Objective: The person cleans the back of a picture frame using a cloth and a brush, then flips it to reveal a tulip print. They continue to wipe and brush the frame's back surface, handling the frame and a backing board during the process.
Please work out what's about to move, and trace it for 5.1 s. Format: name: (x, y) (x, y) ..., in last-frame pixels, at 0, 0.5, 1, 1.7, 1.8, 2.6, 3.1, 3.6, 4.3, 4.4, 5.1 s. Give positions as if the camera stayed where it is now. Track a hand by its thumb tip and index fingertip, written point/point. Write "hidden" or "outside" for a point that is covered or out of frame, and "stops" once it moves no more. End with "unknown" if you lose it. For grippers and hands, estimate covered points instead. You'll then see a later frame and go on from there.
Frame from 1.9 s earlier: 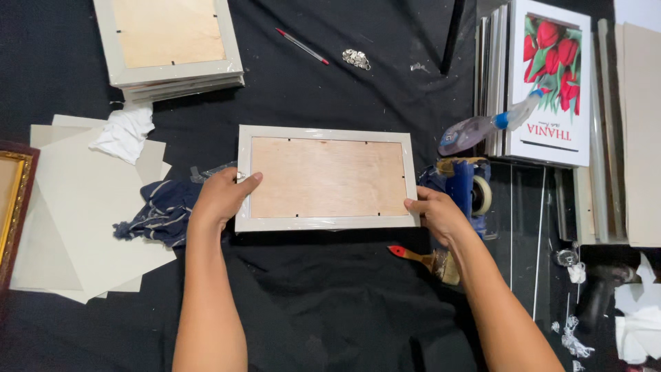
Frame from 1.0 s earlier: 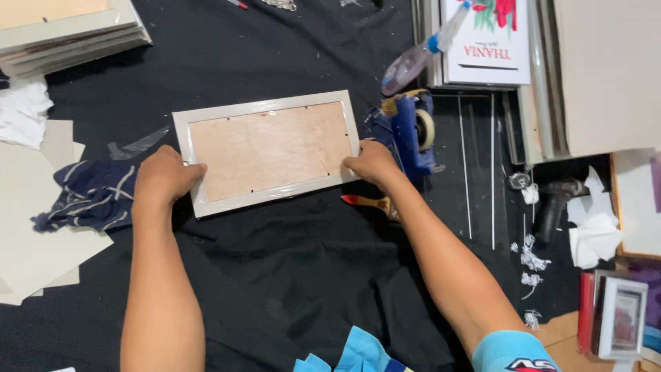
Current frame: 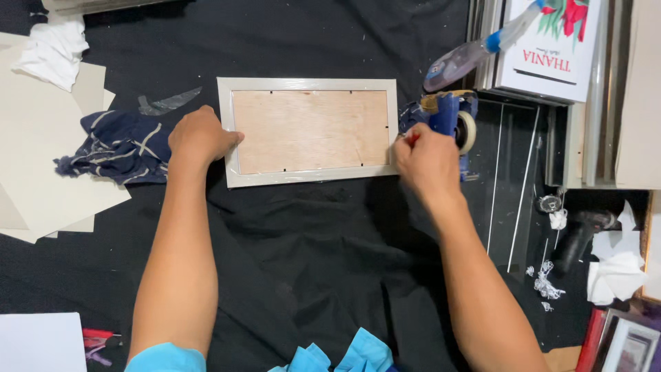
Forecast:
paintbrush with red-tipped handle: (405, 145) (351, 147) (389, 147) (410, 154) (411, 156) (406, 140) (401, 122) (393, 111) (355, 101) (345, 95) (302, 189)
left hand: (236, 136)/(209, 120) (231, 139)/(218, 133) (271, 146)/(237, 97) (318, 180)/(308, 118) (319, 179)/(306, 119) (320, 178)/(307, 118) (319, 164)/(304, 115) (262, 102)/(229, 67) (147, 50)/(144, 49) (139, 44)/(141, 43) (184, 60)/(187, 54)
right hand: (402, 142)/(408, 147) (359, 146)/(358, 150) (404, 134)/(400, 147) (416, 144)/(422, 158) (418, 146)/(423, 160) (414, 135)/(409, 140) (406, 116)/(405, 117) (402, 111)/(399, 106) (353, 100)/(352, 99) (344, 91)/(342, 90) (298, 198)/(296, 191)

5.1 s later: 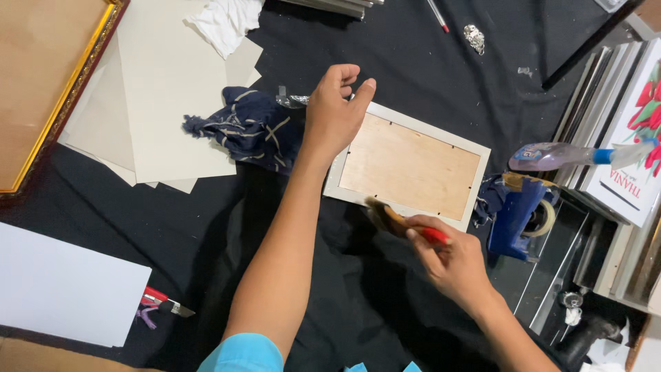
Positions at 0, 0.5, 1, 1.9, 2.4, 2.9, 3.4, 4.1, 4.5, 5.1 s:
paintbrush with red-tipped handle: (403, 223) (403, 201) (414, 179) (427, 205) (448, 187) (485, 265) (473, 259) stops
small navy cloth: (489, 198) (489, 198) (489, 198) (489, 198) (489, 198) (489, 198) (488, 191) (446, 198) (365, 165) (404, 153)
left hand: (370, 82)/(358, 71) (380, 99)/(368, 80) (367, 85)/(359, 71) (384, 106)/(368, 94) (367, 120)/(353, 99) (378, 127)/(360, 95) (365, 170)/(365, 104) (352, 169)/(351, 111) (340, 149)/(338, 106) (350, 147)/(341, 108)
right hand: (412, 235)/(407, 226) (420, 201)/(416, 199) (429, 183)/(427, 181) (430, 212)/(431, 203) (459, 189)/(458, 185) (453, 257)/(459, 253) (481, 203)/(485, 196) (435, 199)/(437, 198) (360, 177)/(361, 163) (394, 167)/(395, 149)

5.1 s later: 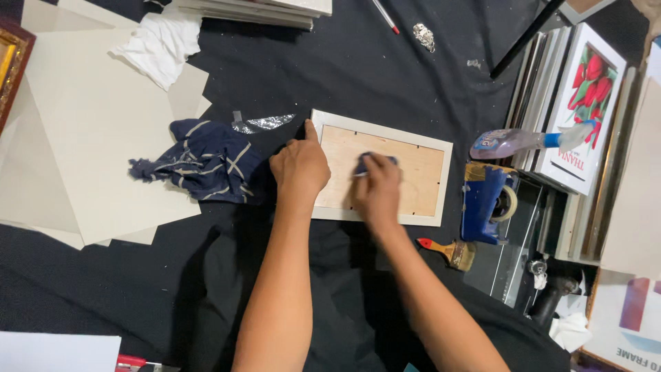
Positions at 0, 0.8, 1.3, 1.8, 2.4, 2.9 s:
small navy cloth: (374, 162) (430, 207) (413, 194) (353, 159) (302, 133) (300, 127)
left hand: (320, 165)/(305, 125) (315, 164)/(304, 132) (354, 158)/(336, 108) (337, 159)/(338, 146) (277, 157)/(283, 143) (280, 154)/(283, 132)
right hand: (366, 176)/(364, 158) (408, 227)/(413, 206) (396, 217)/(398, 185) (395, 217)/(397, 190) (384, 226)/(383, 200) (387, 232)/(387, 201)

